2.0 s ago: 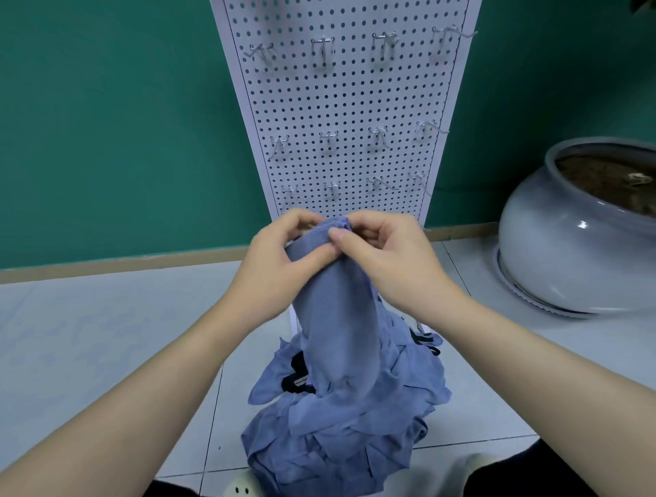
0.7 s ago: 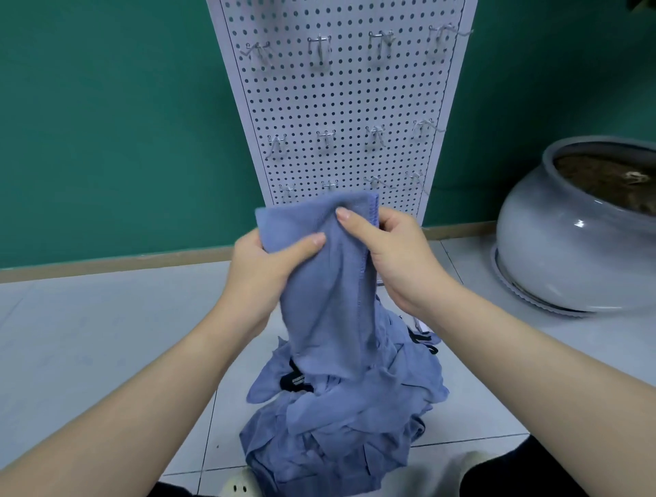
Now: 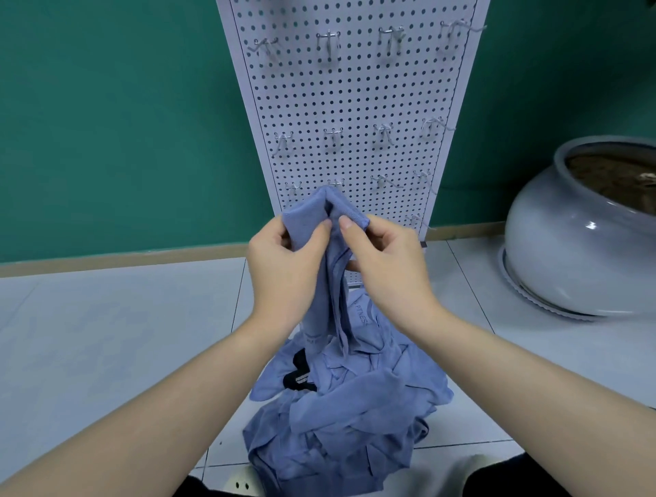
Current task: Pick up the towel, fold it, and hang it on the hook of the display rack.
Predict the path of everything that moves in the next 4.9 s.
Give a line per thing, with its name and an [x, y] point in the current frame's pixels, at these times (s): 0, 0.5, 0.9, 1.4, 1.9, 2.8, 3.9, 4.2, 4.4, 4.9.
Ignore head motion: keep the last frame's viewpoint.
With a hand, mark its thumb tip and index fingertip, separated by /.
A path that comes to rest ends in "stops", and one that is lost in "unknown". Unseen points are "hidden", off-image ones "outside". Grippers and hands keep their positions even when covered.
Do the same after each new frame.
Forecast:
blue towel: [328, 268] [348, 265] [341, 286] [353, 243] [396, 240] [354, 287] [342, 255] [367, 217] [371, 176] outside
left hand: [325, 223]/[317, 230] [343, 228]/[348, 208] [361, 244]/[325, 211] [373, 278]/[368, 259] [384, 305]/[389, 289] [357, 270]/[363, 276] [313, 212]/[306, 189] [369, 195]/[357, 148] [355, 102]/[353, 65] outside
right hand: [341, 215]/[338, 241] [361, 202]/[348, 223] [348, 217]/[341, 229] [381, 155]/[360, 157] [474, 139]/[456, 144] [413, 230]/[420, 233] [369, 215]/[345, 196] [382, 159]/[394, 174] [383, 80]/[422, 106] outside

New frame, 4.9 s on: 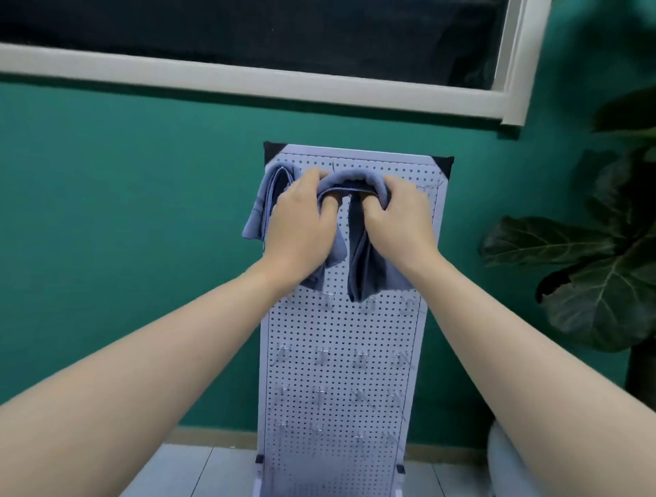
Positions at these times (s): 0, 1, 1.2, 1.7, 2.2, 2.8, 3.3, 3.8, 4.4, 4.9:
blue towel: [357, 225] [335, 194] [335, 198] [334, 222] stops
blue towel: hidden hidden hidden hidden hidden outside outside [347, 458] [333, 420] [313, 434]
left hand: [324, 196]/[332, 192] [314, 208]/[318, 208] [316, 219]/[324, 215] [298, 251]/[307, 241] [284, 426]/[287, 402] outside outside [345, 452]/[334, 443] [304, 346]/[298, 350] [321, 323]/[328, 324]
right hand: [374, 197]/[368, 205] [360, 198]/[352, 197] [358, 212]/[348, 206] [357, 254]/[351, 247] [352, 440]/[349, 431] outside outside [363, 386]/[357, 401] [397, 330]/[389, 345] [330, 350]/[333, 373]

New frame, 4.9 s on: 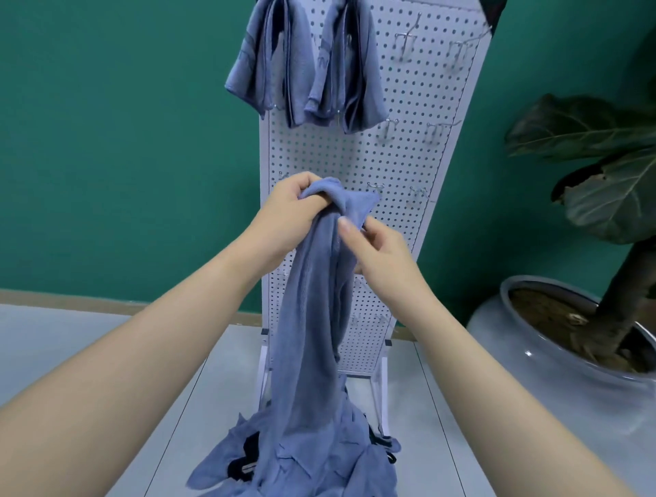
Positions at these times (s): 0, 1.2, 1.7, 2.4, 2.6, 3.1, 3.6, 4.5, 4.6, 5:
blue towel: [318, 302] [284, 381] [320, 369] [342, 354] [345, 350] [348, 356] [322, 351] [319, 343] [322, 341] [325, 347]
left hand: [327, 198]/[335, 198] [303, 336]/[305, 336] [279, 327]/[308, 332] [270, 332]/[276, 330] [269, 328]/[270, 328] [268, 319]/[257, 344] [256, 298]/[265, 299] [253, 301]/[258, 295] [250, 301]/[254, 298] [246, 295]/[248, 304]
right hand: [338, 223]/[340, 246] [304, 337]/[311, 360] [339, 337]/[345, 346] [408, 287]/[404, 314] [417, 287]/[405, 305] [420, 284]/[417, 311] [398, 323]/[388, 315] [400, 302]/[396, 306] [407, 300]/[399, 303] [412, 298]/[400, 310]

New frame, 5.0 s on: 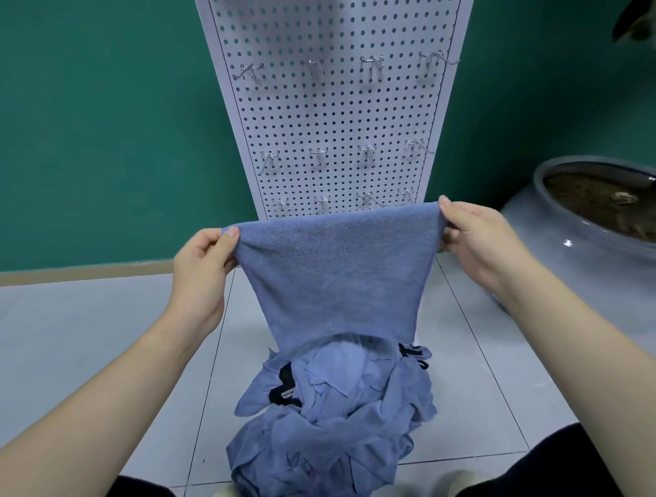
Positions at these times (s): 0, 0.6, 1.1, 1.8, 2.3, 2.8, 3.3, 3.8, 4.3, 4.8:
blue towel: [338, 275] [334, 294] [333, 293] [331, 314] [330, 335] [336, 284] [337, 310] [319, 298] [341, 288] [329, 299]
left hand: [233, 231]/[237, 242] [239, 250]/[229, 239] [271, 244]/[264, 255] [318, 275]/[331, 263] [324, 309]/[299, 308] [283, 234]/[300, 240] [316, 266]/[312, 254] [310, 250]/[303, 245] [329, 287]/[345, 271] [335, 262]/[323, 248]
right hand: [437, 200]/[423, 218] [419, 244]/[418, 241] [384, 237]/[378, 245] [337, 264]/[320, 270] [344, 251]/[346, 277] [381, 213]/[384, 240] [342, 232]/[346, 260] [334, 246]/[344, 278] [345, 239]/[355, 274] [331, 244]/[344, 280]

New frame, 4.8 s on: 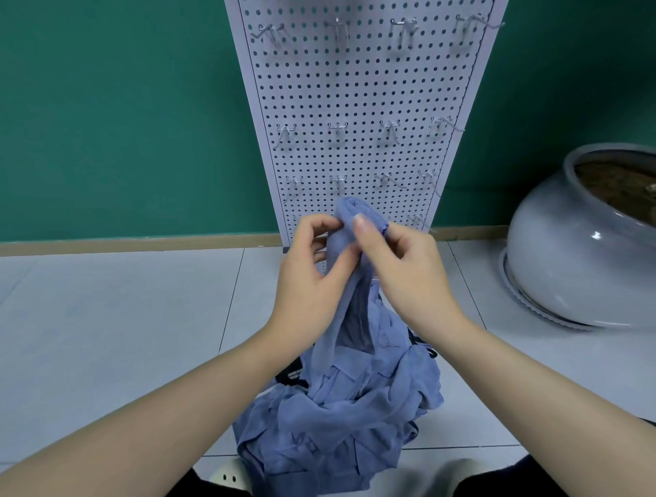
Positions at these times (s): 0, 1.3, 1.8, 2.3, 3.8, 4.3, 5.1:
blue towel: [348, 282] [423, 237] [382, 267] [316, 211] outside hidden outside
left hand: [356, 243]/[344, 227] [400, 312]/[387, 272] [384, 269]/[378, 255] [316, 198]/[324, 191] outside outside outside
right hand: [353, 223]/[366, 262] [471, 147]/[447, 154] [446, 188]/[444, 198] [387, 221]/[392, 166] outside outside outside

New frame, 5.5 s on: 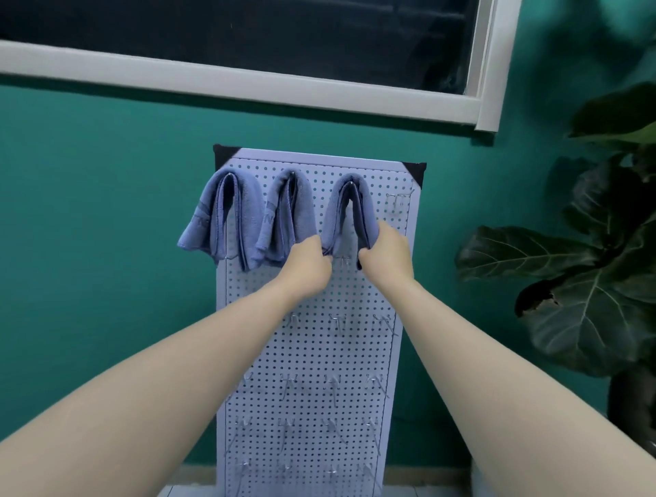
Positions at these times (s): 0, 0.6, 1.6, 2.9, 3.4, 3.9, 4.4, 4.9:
left hand: [325, 255]/[322, 258] [268, 382]/[268, 354] outside outside outside [236, 482]/[256, 492] outside/[282, 494] [246, 494]/[266, 492]
right hand: [373, 253]/[367, 244] [358, 345]/[363, 320] outside [291, 449]/[295, 481] outside [334, 446]/[330, 467] [291, 473]/[283, 473] outside

